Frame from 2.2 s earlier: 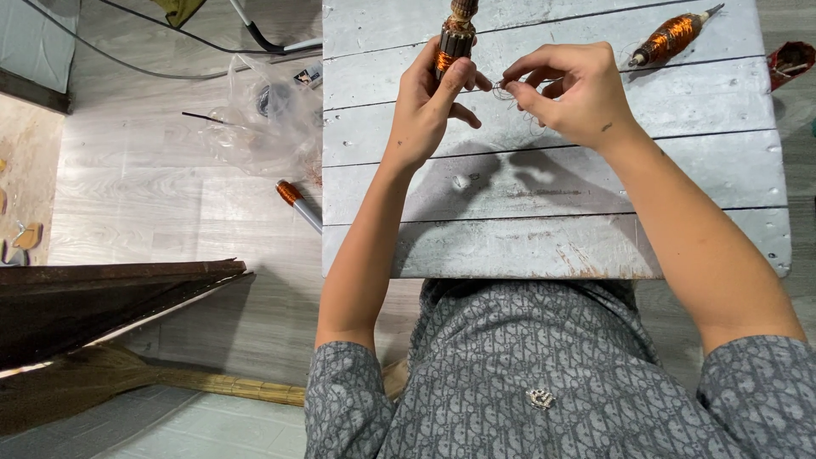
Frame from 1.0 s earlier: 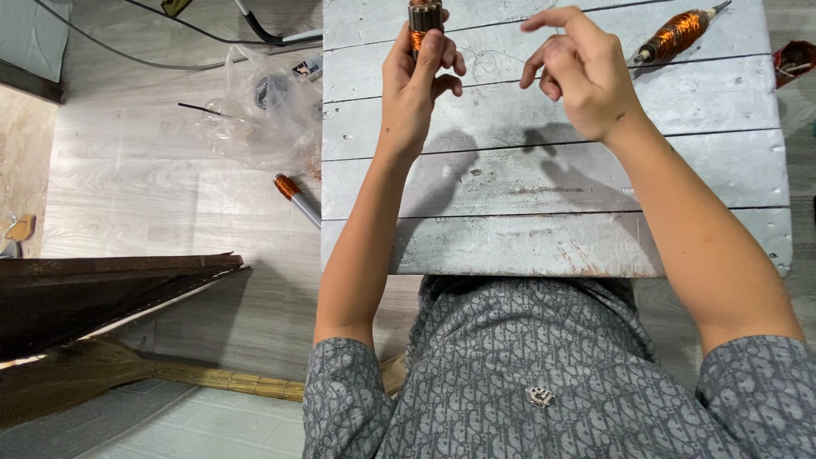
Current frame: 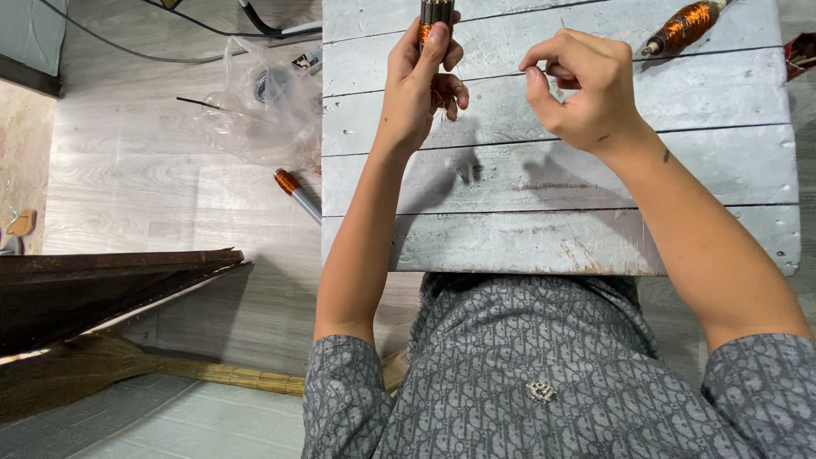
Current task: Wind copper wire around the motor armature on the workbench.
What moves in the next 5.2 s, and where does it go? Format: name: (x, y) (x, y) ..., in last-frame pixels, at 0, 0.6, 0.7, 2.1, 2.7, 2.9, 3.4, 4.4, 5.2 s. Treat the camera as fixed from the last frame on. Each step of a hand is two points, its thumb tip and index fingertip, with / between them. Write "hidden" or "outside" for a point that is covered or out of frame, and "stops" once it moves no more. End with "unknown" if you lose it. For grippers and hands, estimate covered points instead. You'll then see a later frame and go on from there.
motor armature with narrow copper winding: (435, 20) (453, 28) (456, 31) (435, 26) (419, 25) (433, 27) (467, 39) (419, 25) (253, 20)
thin copper wire strand: (478, 77) (454, 111) (455, 112) (460, 109) (459, 94) (460, 95) (469, 121) (531, 47) (456, 34)
left hand: (441, 27)/(460, 25) (440, 31)/(481, 33) (442, 33)/(482, 35) (446, 34)/(455, 36) (430, 31)/(440, 31) (442, 36)/(456, 26) (480, 52)/(482, 54) (434, 23)/(435, 35) (251, 20)/(272, 25)
right hand: (534, 70)/(528, 71) (487, 113)/(487, 113) (486, 114)/(486, 113) (491, 119)/(491, 111) (506, 97)/(504, 95) (498, 105)/(500, 89) (473, 119)/(482, 110) (587, 11)/(594, 27) (573, 9)/(575, 20)

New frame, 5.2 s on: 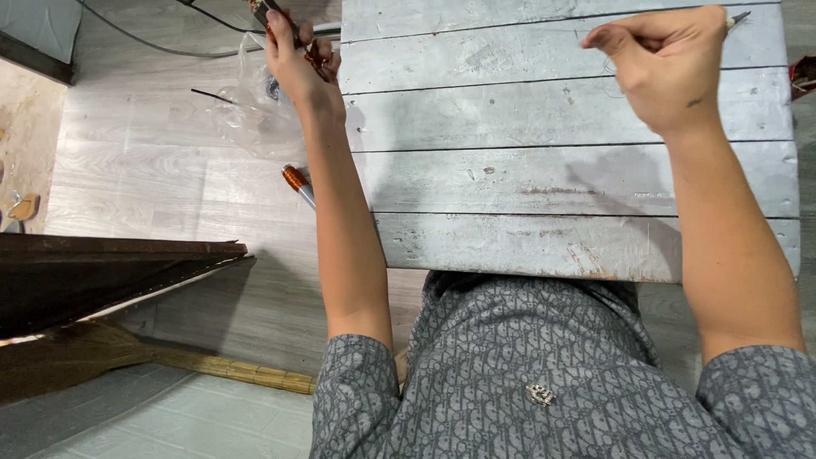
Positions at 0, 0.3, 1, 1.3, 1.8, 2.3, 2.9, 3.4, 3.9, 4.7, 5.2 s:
motor armature with narrow copper winding: (274, 18) (189, 27) (73, 67) (56, 73) (47, 86) outside (498, 18) (538, 141) (491, 71) (498, 83) (509, 149)
thin copper wire strand: (472, 41) (492, 8) (479, 16) (476, 18) (478, 14) (435, 114) (495, 84) (533, 112) (501, 93) (501, 100) (495, 93)
left hand: (272, 18)/(292, 24) (187, 26)/(210, 32) (79, 65)/(104, 76) (65, 71)/(89, 81) (58, 86)/(80, 99) (209, 2)/(208, 2) (510, 43)/(502, 39) (535, 167)/(518, 128) (487, 93)/(470, 72) (492, 102)/(476, 78) (497, 165)/(499, 125)
right hand: (586, 23)/(588, 33) outside outside/(743, 26) outside (759, 22)/outside outside (517, 71)/(505, 104) (551, 89)/(539, 104) (526, 112)/(517, 123) (524, 124)/(526, 131) (533, 100)/(511, 105)

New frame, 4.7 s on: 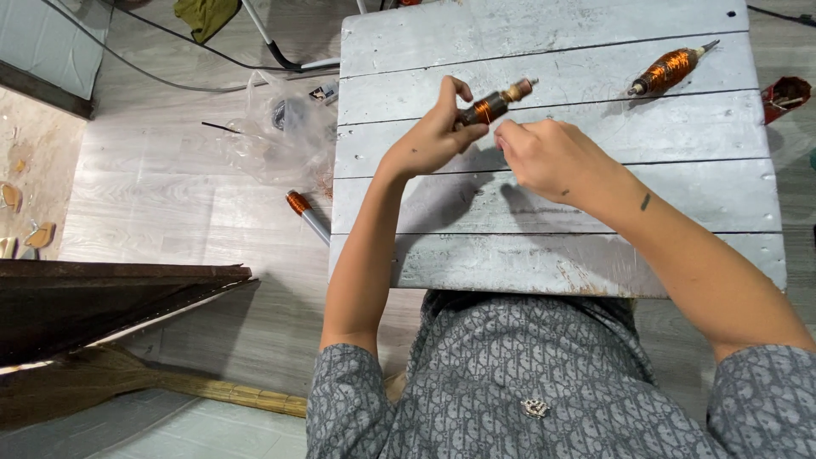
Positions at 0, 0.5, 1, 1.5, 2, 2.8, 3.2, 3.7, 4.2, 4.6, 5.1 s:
motor armature with narrow copper winding: (488, 110) (499, 170) (463, 75) (504, 146) (492, 135) (483, 115) (511, 171) (482, 119) (513, 153) (500, 108) (490, 157)
thin copper wire strand: (492, 125) (486, 119) (479, 112) hidden hidden hidden hidden hidden hidden (495, 121) (490, 130)
left hand: (484, 127)/(468, 106) (489, 185)/(489, 148) (461, 98)/(438, 74) (490, 163)/(490, 134) (484, 154)/(475, 123) (478, 140)/(477, 95) (498, 185)/(499, 162) (479, 143)/(476, 115) (508, 177)/(506, 146) (491, 132)/(489, 108) (477, 174)/(480, 153)
right hand: (515, 146)/(517, 153) (522, 124)/(502, 129) (509, 129)/(500, 143) (525, 112)/(542, 135) (558, 120)/(518, 121) (520, 132)/(497, 138) (523, 125)/(535, 139) (505, 137)/(512, 154) (519, 131)/(531, 147) (510, 136)/(508, 145) (507, 114)/(496, 129)

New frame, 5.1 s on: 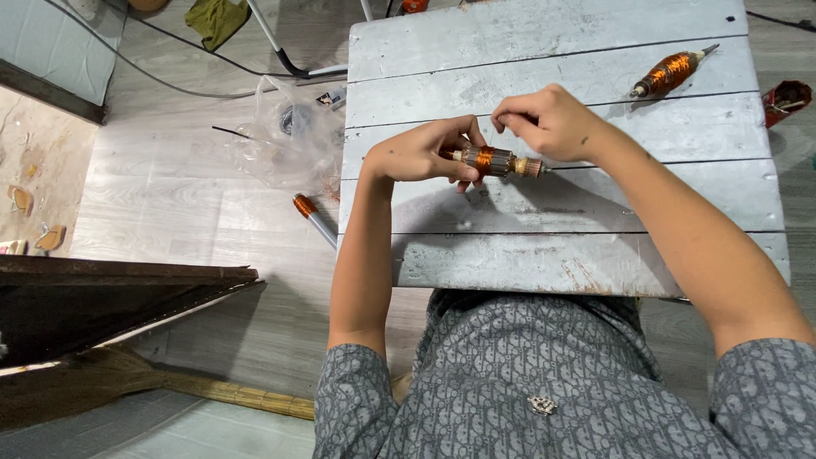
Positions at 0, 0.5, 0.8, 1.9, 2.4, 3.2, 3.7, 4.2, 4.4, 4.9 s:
motor armature with narrow copper winding: (491, 161) (467, 101) (477, 107) (488, 85) (506, 138) (498, 130) (492, 112) (480, 66) (500, 126) (496, 96)
thin copper wire strand: (491, 135) (471, 117) hidden hidden hidden hidden hidden hidden hidden (494, 106)
left hand: (479, 177)/(481, 157) (463, 119)/(449, 105) (470, 127)/(457, 112) (481, 105)/(468, 94) (498, 151)/(486, 138) (487, 147)/(491, 128) (493, 128)/(485, 110) (472, 87)/(467, 82) (487, 142)/(490, 126) (490, 114)/(483, 102)
right hand: (508, 119)/(497, 134) (488, 131)/(483, 149) (490, 124)/(492, 148) (503, 106)/(499, 131) (521, 115)/(524, 126) (533, 127)/(504, 125) (527, 114)/(523, 120) (509, 104)/(502, 123) (528, 111)/(514, 113) (512, 114)/(515, 124)

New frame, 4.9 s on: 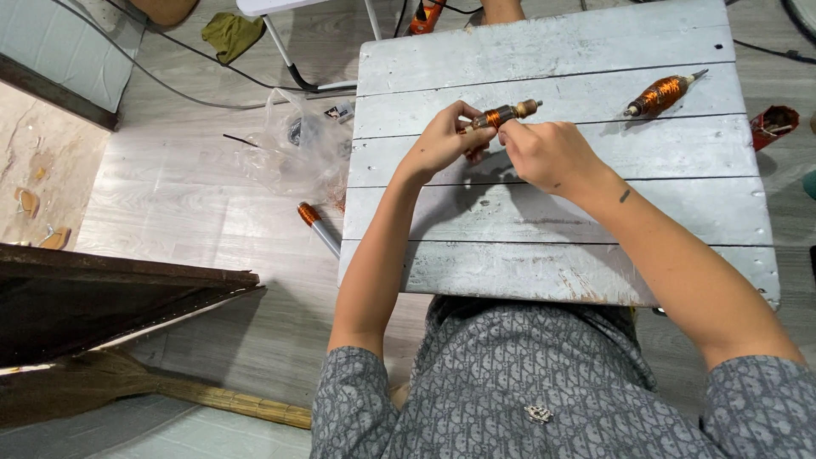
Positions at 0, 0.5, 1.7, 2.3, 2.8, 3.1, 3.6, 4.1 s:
motor armature with narrow copper winding: (498, 117) (488, 157) (492, 126) (498, 161) (495, 134) (514, 168) (516, 100) (518, 119)
thin copper wire strand: (496, 126) hidden (490, 135) hidden hidden hidden (520, 117) hidden
left hand: (493, 134)/(486, 123) (480, 167)/(482, 159) (485, 142)/(479, 132) (491, 170)/(488, 160) (485, 146)/(492, 135) (505, 179)/(502, 168) (510, 121)/(504, 107) (502, 134)/(494, 136)
right hand: (513, 134)/(516, 144) (509, 145)/(517, 146) (508, 146)/(509, 157) (515, 130)/(528, 149) (515, 126)/(526, 149) (529, 131)/(534, 144) (519, 122)/(524, 143) (511, 138)/(514, 144)

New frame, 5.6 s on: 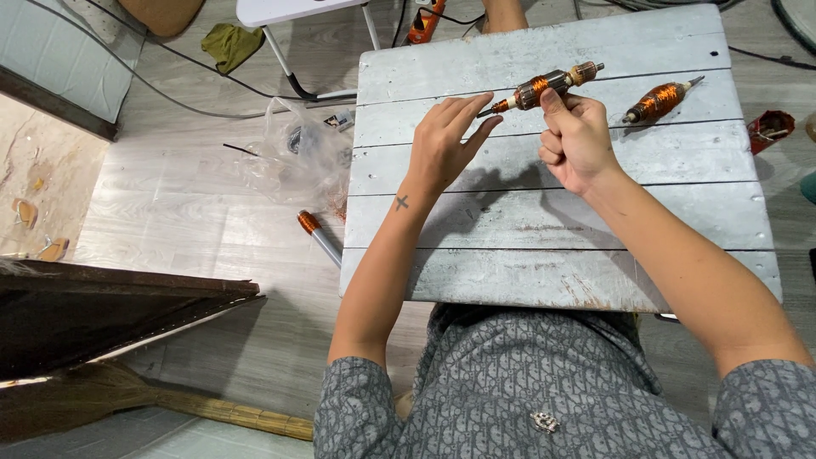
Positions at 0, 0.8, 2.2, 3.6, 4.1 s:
motor armature with narrow copper winding: (541, 89) (531, 102) (508, 104) (521, 123) (537, 142)
left hand: (494, 114)/(492, 95) (491, 134)/(496, 130) (503, 122)/(492, 94) (513, 135)/(509, 104) (523, 147)/(522, 131)
right hand: (541, 88)/(562, 120) (525, 108)/(536, 124) (514, 124)/(504, 138) (551, 120)/(551, 136) (554, 130)/(564, 150)

